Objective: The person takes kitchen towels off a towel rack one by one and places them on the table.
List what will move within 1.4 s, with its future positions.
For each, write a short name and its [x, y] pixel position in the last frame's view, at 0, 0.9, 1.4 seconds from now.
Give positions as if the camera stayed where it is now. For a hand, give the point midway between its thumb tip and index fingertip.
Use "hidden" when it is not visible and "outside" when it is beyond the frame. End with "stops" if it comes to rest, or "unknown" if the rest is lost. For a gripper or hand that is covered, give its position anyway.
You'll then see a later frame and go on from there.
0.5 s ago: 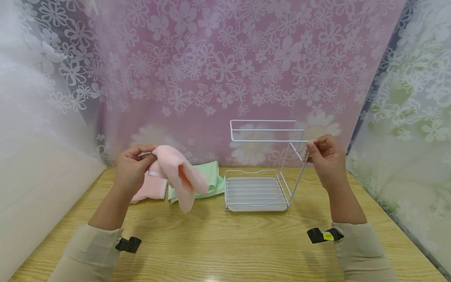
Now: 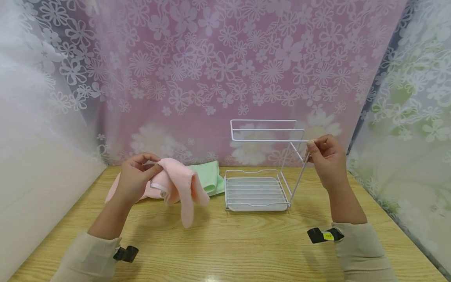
pink kitchen towel: [179, 185] [188, 205] [170, 208]
left hand: [168, 165] [175, 182] [154, 195]

